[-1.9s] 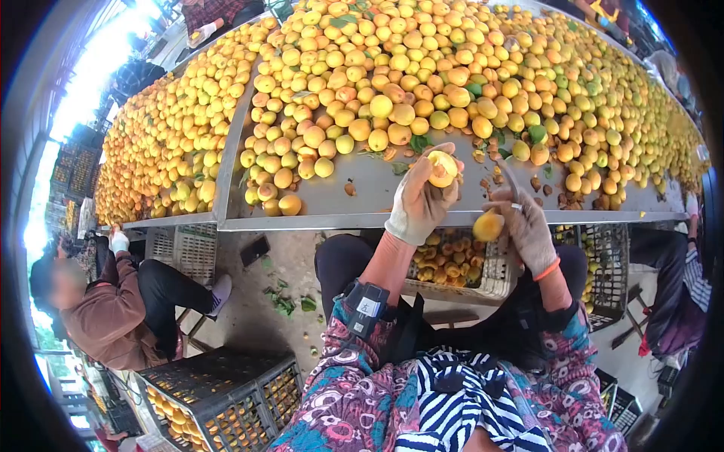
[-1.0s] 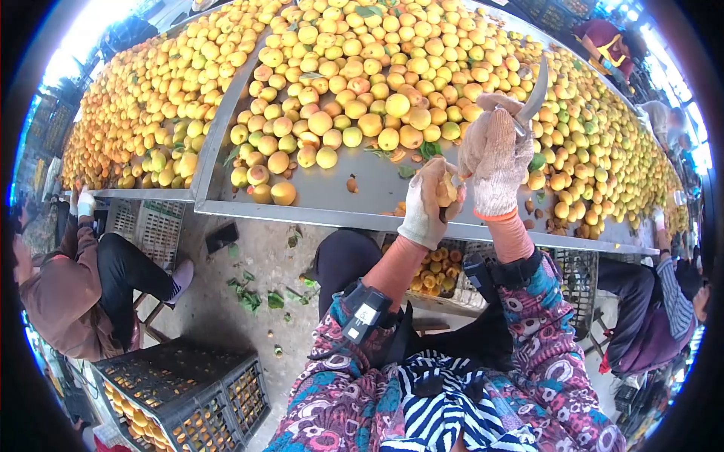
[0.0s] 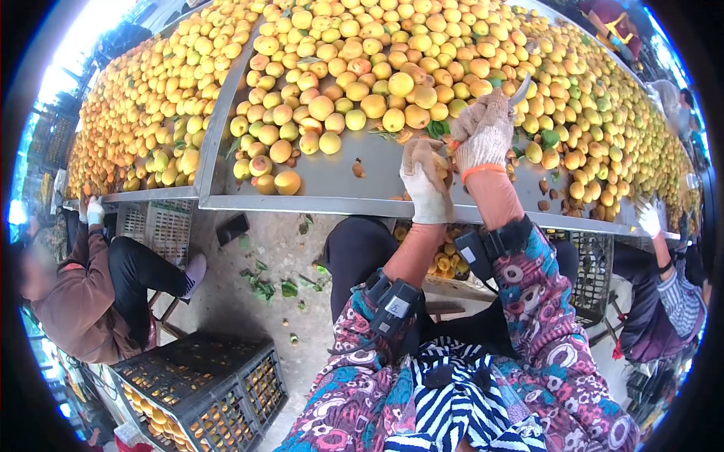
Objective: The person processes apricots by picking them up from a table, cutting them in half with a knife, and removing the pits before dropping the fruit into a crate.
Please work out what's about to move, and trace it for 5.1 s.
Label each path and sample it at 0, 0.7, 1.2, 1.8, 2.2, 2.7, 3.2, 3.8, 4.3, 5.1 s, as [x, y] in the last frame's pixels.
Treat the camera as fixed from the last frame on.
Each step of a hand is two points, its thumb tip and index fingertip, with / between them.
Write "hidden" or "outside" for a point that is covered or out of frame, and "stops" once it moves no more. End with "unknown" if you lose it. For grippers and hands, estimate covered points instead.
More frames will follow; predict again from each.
curved knife with red handle: [498, 113] [497, 102] [543, 94] [514, 89] [505, 90] [503, 100] [493, 97] [488, 100] [473, 96] [515, 112]
yellow apricot half with pit: [441, 166] [444, 161] [467, 157] [443, 154] [444, 164] [448, 177] [456, 177] [462, 174] [449, 167] [441, 156]
left hand: [428, 148]/[434, 147] [449, 146]/[446, 133] [458, 145]/[475, 147] [420, 132]/[446, 138] [430, 138]/[444, 144] [441, 150]/[450, 159] [466, 146]/[472, 153] [469, 158]/[476, 149] [447, 142]/[451, 142] [429, 129]/[444, 142]
right hand: [499, 91]/[487, 103] [489, 85]/[483, 95] [545, 69]/[521, 82] [503, 70]/[486, 79] [484, 83]/[475, 76] [487, 98]/[478, 103] [488, 78]/[480, 98] [486, 85]/[477, 101] [476, 82]/[465, 95] [497, 112]/[492, 105]

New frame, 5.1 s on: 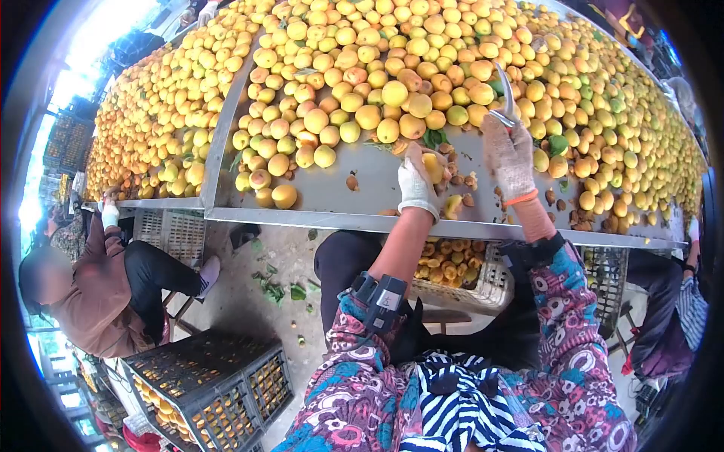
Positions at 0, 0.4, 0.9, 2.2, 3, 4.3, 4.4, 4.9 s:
curved knife with red handle: [509, 120] [565, 181] [564, 188] [500, 201] [472, 194] [432, 163] [444, 157] [439, 166]
yellow apricot half with pit: [432, 168] [463, 199] hidden hidden hidden hidden hidden hidden
orange-yellow apricot: [412, 127] [412, 127] [412, 127] [439, 159] [431, 167] [410, 149] [418, 146] [424, 156]
left hand: [419, 141]/[435, 154] [463, 174]/[478, 193] [414, 130]/[401, 118] [444, 181]/[431, 134] [438, 191]/[429, 151] [384, 144]/[420, 140] [388, 139]/[422, 130] [391, 148]/[431, 146]
right hand: [487, 121]/[484, 113] [551, 174]/[548, 185] [555, 183]/[548, 190] [492, 213]/[493, 209] [470, 210]/[479, 202] [423, 179]/[430, 156] [441, 178]/[445, 145] [436, 181]/[444, 167]

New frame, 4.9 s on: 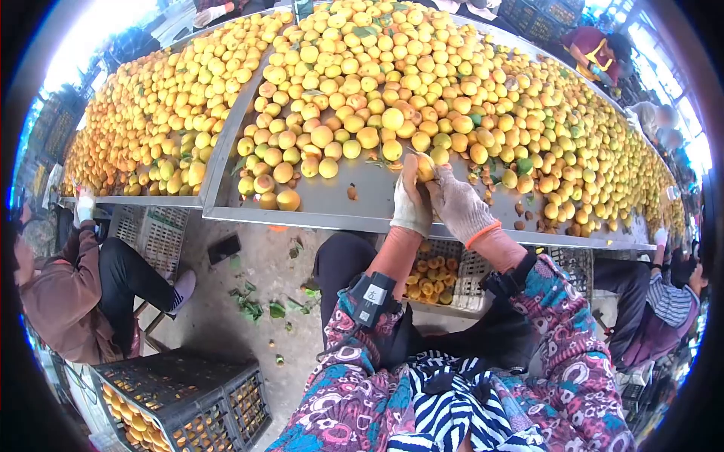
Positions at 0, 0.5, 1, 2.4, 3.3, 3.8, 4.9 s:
curved knife with red handle: [437, 174] [434, 173] [455, 186] [489, 159] [493, 154] [499, 167] [482, 162]
orange-yellow apricot: [423, 167] [420, 168] [439, 171] [461, 171] [466, 176] [483, 176] [460, 170]
left hand: [400, 157]/[429, 159] [400, 157]/[433, 161] [447, 178]/[442, 164] [463, 178]/[457, 160] [469, 186]/[470, 174] [400, 143]/[432, 158] [435, 164]/[444, 172]
right hand: [434, 186]/[440, 176] [428, 187]/[435, 174] [451, 197]/[459, 189] [483, 159]/[470, 169] [485, 160]/[480, 163] [492, 167]/[485, 174] [455, 178]/[461, 163]

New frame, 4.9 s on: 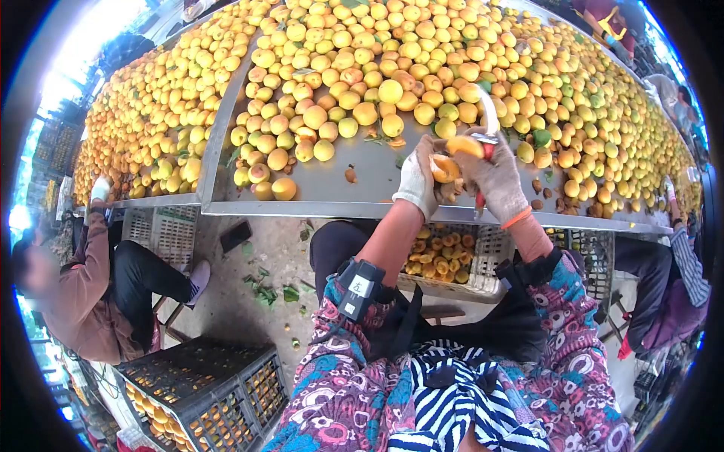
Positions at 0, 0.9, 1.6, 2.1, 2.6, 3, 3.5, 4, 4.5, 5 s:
curved knife with red handle: [490, 138] [474, 153] [479, 147] [520, 164] [488, 140] [530, 97] [485, 80] [438, 95] [481, 91] [502, 89]
orange-yellow apricot: [465, 147] [452, 165] [453, 155] [506, 156] [469, 142] [424, 143] [437, 149] [443, 154] stops
left hand: [435, 142]/[448, 149] [432, 141]/[452, 152] [427, 138]/[435, 132] [477, 178]/[483, 167] [474, 161]/[462, 139] [407, 134]/[430, 125] [432, 140]/[430, 130] [423, 140]/[431, 137] [429, 134]/[439, 132] [428, 135]/[440, 136]
right hand: [458, 157]/[466, 139] [446, 174]/[454, 148] [447, 157]/[464, 144] [511, 152]/[505, 151] [488, 139]/[478, 143] [542, 81]/[508, 91] [475, 69]/[457, 63] [423, 100]/[419, 91] [468, 81]/[464, 80] [488, 82]/[480, 78]

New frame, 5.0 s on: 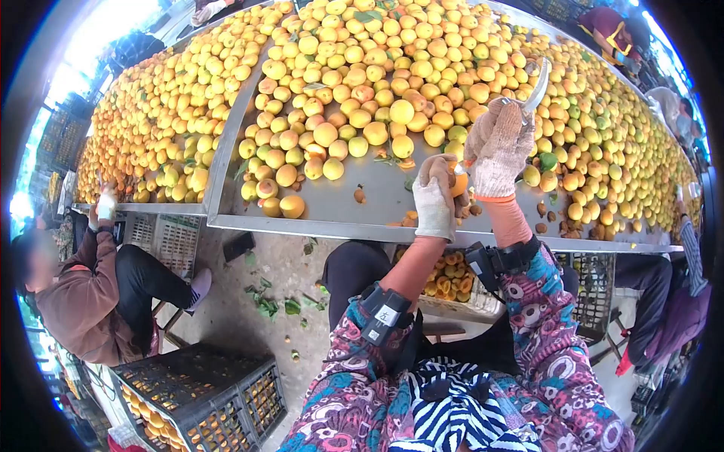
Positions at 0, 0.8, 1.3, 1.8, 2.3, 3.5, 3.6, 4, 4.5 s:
curved knife with red handle: [516, 119] [510, 128] [569, 195] [560, 202] [543, 201] [478, 220] [473, 214] [448, 185] [429, 185]
orange-yellow apricot: [457, 181] [437, 164] [496, 271] hidden hidden hidden hidden hidden hidden
golden yellow apricot: [292, 206] [292, 206] [292, 206] [276, 196] [446, 175] [438, 195] [437, 189] [432, 180] [413, 177]
left hand: [440, 161]/[451, 162] [429, 154]/[431, 149] [499, 257]/[506, 232] [308, 201]/[287, 200] [453, 189]/[440, 161] [445, 210]/[444, 178] [448, 203]/[444, 175] [422, 174]/[441, 172] [400, 160]/[411, 162]
right hand: [502, 112]/[495, 106] [517, 111]/[506, 121] [559, 185]/[554, 192] [552, 198]/[544, 204] [539, 204]/[530, 203] [471, 230]/[477, 224] [465, 223]/[468, 213] [442, 200]/[446, 185] [423, 198]/[430, 189]

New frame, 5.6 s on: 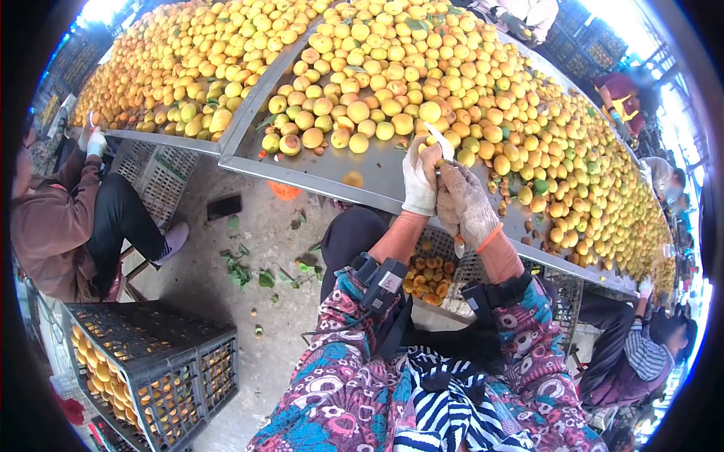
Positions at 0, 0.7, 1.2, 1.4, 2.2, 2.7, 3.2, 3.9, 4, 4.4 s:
curved knife with red handle: [449, 165] [500, 145] [503, 153] [500, 150] [514, 182] [510, 181] [545, 120] [527, 127] [536, 129] [528, 127]
golden yellow apricot: [436, 158] [468, 154] [484, 154] [484, 152] [492, 182] [488, 185] [474, 170] [471, 175] [472, 172] [467, 168]
left hand: [439, 153]/[439, 152] [453, 155]/[468, 144] [471, 152]/[474, 150] [466, 147]/[466, 144] [467, 171]/[471, 172] [487, 188]/[489, 181] [468, 160]/[479, 160] [469, 165]/[472, 160] stops
right hand: [448, 171]/[441, 178] [490, 141]/[485, 151] [498, 147]/[491, 160] [496, 144]/[490, 155] [505, 180]/[495, 189] [502, 184]/[495, 193] [537, 109]/[524, 102] [514, 114]/[512, 105] [521, 119]/[518, 113] [517, 119]/[515, 113]

